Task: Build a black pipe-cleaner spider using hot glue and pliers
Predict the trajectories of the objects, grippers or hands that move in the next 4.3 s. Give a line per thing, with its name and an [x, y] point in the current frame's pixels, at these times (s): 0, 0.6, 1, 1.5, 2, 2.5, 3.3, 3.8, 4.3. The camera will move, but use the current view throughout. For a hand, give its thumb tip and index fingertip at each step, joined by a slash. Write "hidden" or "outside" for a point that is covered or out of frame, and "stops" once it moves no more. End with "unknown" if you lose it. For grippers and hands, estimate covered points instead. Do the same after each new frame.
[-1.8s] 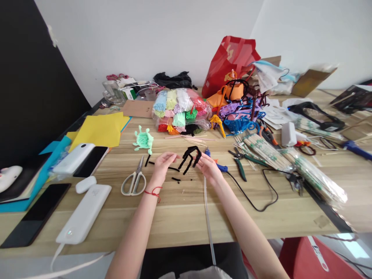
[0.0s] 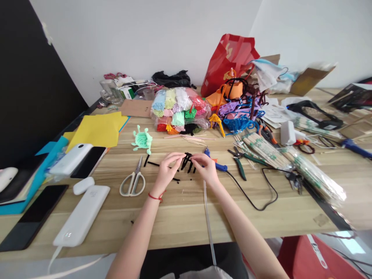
black pipe-cleaner spider: [188, 160] [188, 160] [190, 160] [189, 162] [189, 164] [191, 163] [189, 155] [189, 156] [194, 148]
left hand: [183, 160]/[187, 158] [186, 166]/[193, 160] [187, 167]/[194, 162] [187, 164]/[192, 162] [186, 162]/[191, 161] [187, 164]/[185, 165] [185, 164]/[186, 161] [181, 161]/[182, 156] [181, 164]/[178, 155]
right hand: [192, 161]/[192, 159] [192, 161]/[190, 160] [193, 163]/[192, 163] [193, 162]/[192, 164] [193, 161]/[192, 162] [197, 157]/[196, 159] [198, 158]/[198, 151] [198, 158]/[199, 154] [203, 155]/[201, 152]

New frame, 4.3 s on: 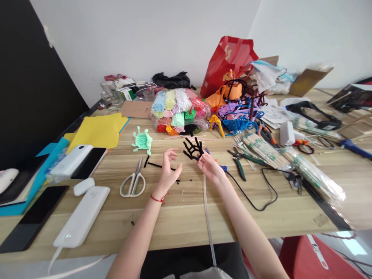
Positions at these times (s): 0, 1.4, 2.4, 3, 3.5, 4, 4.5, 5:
black pipe-cleaner spider: [194, 149] [177, 154] [178, 155] [182, 158] stops
green-handled pliers: [237, 160] [237, 160] [212, 151] [200, 160] stops
left hand: [180, 164]/[177, 156] [185, 162]/[185, 158] [187, 166]/[184, 163] [190, 170]/[187, 168] stops
right hand: [202, 155]/[200, 153] [238, 168]/[249, 158] [206, 159]/[207, 149] [203, 169]/[203, 154] [203, 169]/[203, 153] [202, 169]/[201, 153] [204, 169]/[201, 154] [206, 164]/[202, 155]

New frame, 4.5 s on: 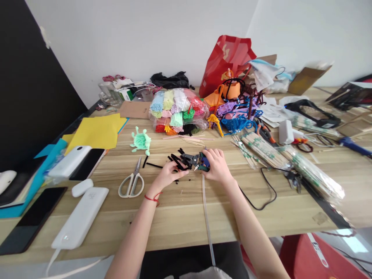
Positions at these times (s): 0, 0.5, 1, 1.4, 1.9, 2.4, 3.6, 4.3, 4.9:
green-handled pliers: [197, 161] [198, 161] [198, 161] [197, 162] [199, 161] [198, 161] [220, 148] [200, 162] [200, 162]
left hand: [188, 173]/[186, 169] [187, 172]/[186, 168] [187, 172]/[186, 166] [187, 173]/[187, 166] [187, 174]/[185, 170] [188, 173]/[186, 170] [182, 165]/[183, 162] [190, 172]/[190, 165] [190, 174]/[190, 166]
right hand: [203, 169]/[200, 153] [205, 164]/[201, 154] [205, 165]/[201, 154] [205, 167]/[201, 153] [206, 165]/[201, 155] [207, 163]/[202, 155] [218, 156]/[223, 146] [204, 169]/[202, 154] [205, 167]/[202, 154]

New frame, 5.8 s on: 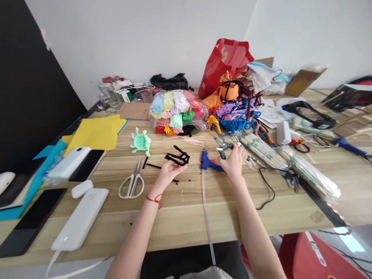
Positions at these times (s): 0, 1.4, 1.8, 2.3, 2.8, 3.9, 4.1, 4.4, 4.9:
black pipe-cleaner spider: [178, 157] [187, 159] [187, 159] [187, 159] [187, 160] [192, 156] stops
green-handled pliers: [224, 147] [232, 158] stops
short black pipe-cleaner piece: [175, 181] [175, 181] [175, 181] [175, 181] [175, 181] [175, 181] [175, 181] [175, 181] [175, 169]
left hand: [186, 168]/[184, 164] [185, 165]/[184, 163] [184, 165]/[184, 164] [180, 162]/[180, 161] [179, 161]/[178, 158] [168, 161]/[169, 157] [176, 170]/[175, 170] [177, 181]/[175, 179] [175, 168]/[180, 166]
right hand: [220, 157]/[232, 145] [193, 165]/[193, 154] [194, 166]/[193, 154] [195, 165]/[195, 155] [195, 167]/[194, 156] [199, 161]/[199, 151] stops

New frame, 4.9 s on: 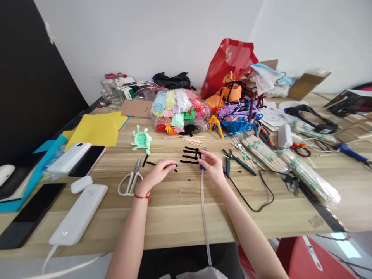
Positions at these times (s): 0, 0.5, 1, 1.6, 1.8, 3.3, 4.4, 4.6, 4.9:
black pipe-cleaner spider: [192, 155] [191, 156] [186, 158] [186, 162] [188, 160] [188, 156] [186, 162] stops
short black pipe-cleaner piece: [176, 167] [174, 171] [183, 168] hidden hidden hidden hidden hidden hidden
left hand: [175, 167]/[180, 165] [179, 170]/[176, 167] [185, 162]/[184, 159] [176, 158]/[176, 158] [161, 152]/[160, 154] [190, 171]/[194, 160] [190, 170]/[191, 161] stops
right hand: [198, 161]/[200, 151] [197, 162]/[198, 152] [190, 167]/[191, 155] [189, 168]/[192, 155] [191, 166]/[195, 154] [193, 164]/[195, 154] [192, 165]/[192, 159] stops

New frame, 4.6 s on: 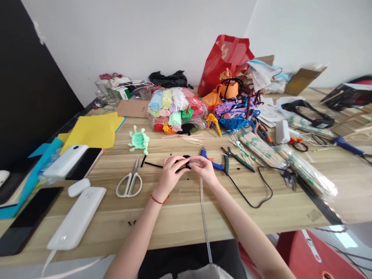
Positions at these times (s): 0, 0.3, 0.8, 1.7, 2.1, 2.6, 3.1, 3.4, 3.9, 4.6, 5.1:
left hand: [189, 170]/[190, 161] [189, 170]/[190, 161] [189, 171]/[191, 162] [187, 163]/[187, 160] [188, 165]/[188, 162] [187, 163]/[187, 162] [188, 166]/[189, 162] [187, 165]/[187, 163] [190, 167]/[190, 162] [180, 159]/[180, 159] [174, 156]/[175, 156]
right hand: [190, 166]/[190, 160] [190, 165]/[191, 157] [190, 166]/[193, 158] [190, 166]/[194, 157] [191, 167]/[195, 157] [190, 167]/[194, 157] [191, 166]/[195, 158] [191, 166]/[194, 158] [191, 165]/[195, 157] [204, 163]/[202, 150] [207, 165]/[203, 147]

